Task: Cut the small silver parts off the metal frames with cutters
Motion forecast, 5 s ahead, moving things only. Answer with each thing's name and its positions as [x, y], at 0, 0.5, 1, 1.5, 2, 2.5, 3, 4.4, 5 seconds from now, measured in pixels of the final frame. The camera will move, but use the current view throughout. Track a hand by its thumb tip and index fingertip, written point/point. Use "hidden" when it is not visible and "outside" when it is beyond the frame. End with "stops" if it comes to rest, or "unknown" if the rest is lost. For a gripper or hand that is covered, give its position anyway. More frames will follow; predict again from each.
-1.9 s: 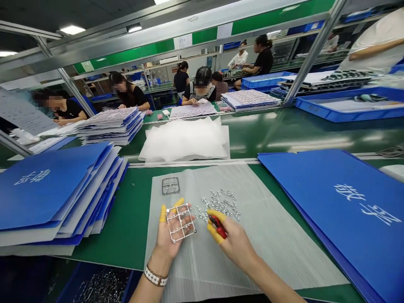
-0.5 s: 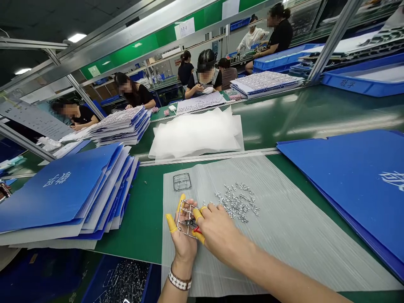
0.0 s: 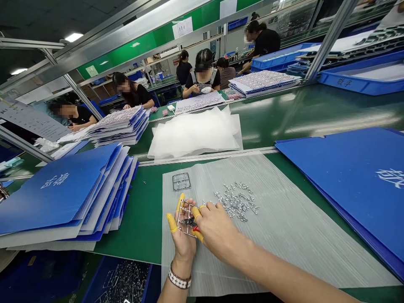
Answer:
red-handled cutters: [194, 226] [194, 224] [194, 224] [200, 216] [197, 213] [198, 214] [205, 216] [196, 226] [209, 203]
left hand: [169, 211]/[184, 199] [168, 211]/[184, 198] [169, 210]/[185, 198] [171, 210]/[187, 199] [171, 211]/[188, 199] [172, 211]/[189, 199] [167, 208]/[185, 198] [163, 210]/[181, 198] [177, 223]/[183, 206]
right hand: [198, 229]/[200, 223] [198, 229]/[202, 224] [200, 230]/[200, 220] [204, 219]/[205, 214] [200, 214]/[204, 210] [203, 215]/[204, 210] [207, 216]/[211, 213] [208, 231]/[206, 225] [198, 203]/[201, 209]

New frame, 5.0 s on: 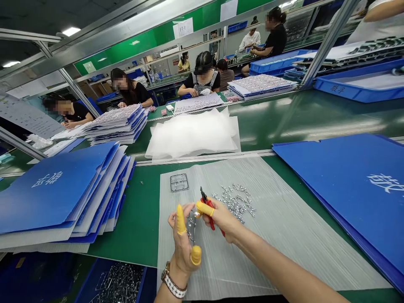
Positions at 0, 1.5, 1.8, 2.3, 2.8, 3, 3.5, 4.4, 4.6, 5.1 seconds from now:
red-handled cutters: [207, 205] [189, 225] [190, 225] [190, 226] [190, 226] [191, 225] [192, 215] [193, 215] [197, 219] [195, 220]
square metal frame with silver parts: [191, 226] [181, 222] stops
left hand: [175, 225]/[181, 208] [163, 212]/[180, 201] [162, 213]/[180, 202] [163, 213]/[180, 201] [164, 212]/[181, 202] [163, 213]/[180, 202] [164, 213]/[183, 202] [161, 212]/[181, 203] stops
right hand: [196, 205]/[199, 211] [190, 226]/[192, 220] [190, 227]/[193, 219] [191, 227]/[193, 219] [192, 226]/[193, 219] [194, 225]/[196, 219] [193, 217]/[197, 210] [195, 217]/[199, 213] [200, 220]/[203, 215] [199, 220]/[202, 217]

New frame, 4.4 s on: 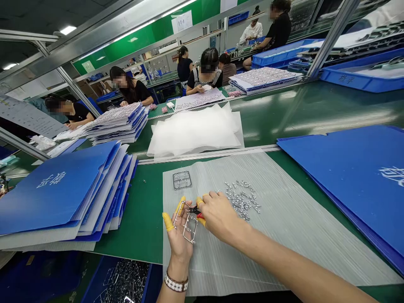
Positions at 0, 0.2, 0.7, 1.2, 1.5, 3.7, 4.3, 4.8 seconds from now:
red-handled cutters: [198, 213] [201, 217] [200, 218] [197, 226] [194, 228] [191, 225] [211, 205] [217, 206]
left hand: [165, 211]/[185, 201] [163, 210]/[183, 200] [164, 211]/[184, 200] [160, 211]/[180, 199] [160, 212]/[179, 200] [89, 268]/[82, 262] [193, 229]/[195, 231] [187, 220]/[185, 218]
right hand: [200, 214]/[203, 210] [205, 217]/[207, 212] [204, 217]/[206, 214] [202, 226]/[203, 220] [198, 229]/[200, 222] [200, 220]/[193, 221] [205, 214]/[204, 208] [208, 211]/[208, 204]

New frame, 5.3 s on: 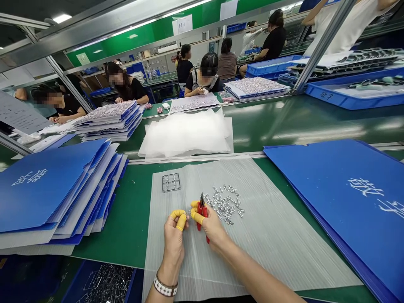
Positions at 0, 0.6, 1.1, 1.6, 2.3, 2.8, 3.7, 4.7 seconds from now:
red-handled cutters: [202, 210] [210, 208] [181, 223] [174, 223] [201, 209] [227, 207] [200, 218] [179, 222]
square metal frame with silver parts: [171, 182] [171, 182] [171, 182] [171, 182] [171, 182] [171, 181] [178, 221] [169, 222]
left hand: [186, 213]/[184, 214] [176, 216]/[177, 213] [172, 231]/[175, 232] [160, 224]/[159, 221] [184, 213]/[182, 211] [182, 192]/[186, 188] [173, 223]/[180, 219] [147, 212]/[168, 198]
right hand: [191, 212]/[193, 204] [209, 211]/[205, 201] [187, 222]/[181, 220] [182, 224]/[179, 220] [189, 210]/[191, 203] [220, 208]/[220, 202] [188, 220]/[190, 219] [182, 224]/[183, 221]

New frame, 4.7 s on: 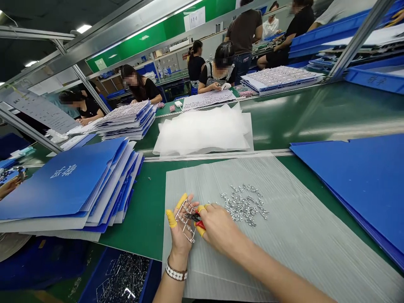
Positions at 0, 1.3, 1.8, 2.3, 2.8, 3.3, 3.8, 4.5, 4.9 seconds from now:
red-handled cutters: [197, 220] [200, 216] [201, 213] [201, 214] [200, 224] [198, 226] [204, 214] [203, 215] [208, 208]
square metal frame with silver parts: [187, 220] [190, 222] [190, 222] [191, 222] [186, 217] [187, 217] [185, 217] [186, 217] [200, 227]
left hand: [166, 208]/[185, 195] [171, 210]/[191, 198] [172, 209]/[192, 198] [173, 210]/[192, 199] [165, 205]/[185, 194] [168, 206]/[186, 194] [164, 205]/[184, 192] [166, 206]/[184, 192] [216, 244]/[194, 202]
right hand: [201, 223]/[202, 219] [202, 219]/[205, 213] [203, 214]/[207, 211] [202, 214]/[206, 212] [205, 226]/[208, 220] [203, 228]/[206, 223] [208, 217]/[211, 213] [207, 217]/[211, 216] [197, 210]/[200, 211]

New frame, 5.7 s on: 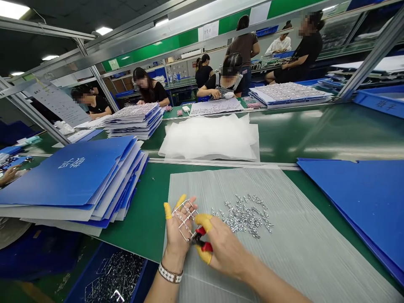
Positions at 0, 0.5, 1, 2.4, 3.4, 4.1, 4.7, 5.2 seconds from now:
red-handled cutters: [201, 240] [196, 226] [196, 225] [202, 217] [204, 223] [197, 229] [197, 230] [203, 229]
square metal frame with silver parts: [186, 220] [189, 224] [189, 224] [194, 226] [192, 223] [187, 219] [187, 219] hidden
left hand: [167, 202]/[187, 196] [170, 211]/[190, 200] [172, 212]/[191, 201] [175, 210]/[197, 203] [172, 209]/[193, 200] [169, 209]/[188, 199] [168, 209]/[187, 198] unknown
right hand: [205, 241]/[195, 225] [198, 227]/[200, 220] [200, 226]/[203, 222] [209, 219]/[210, 219] [207, 223]/[211, 222] [202, 231]/[205, 226] [201, 232]/[204, 228] [208, 231]/[208, 231]

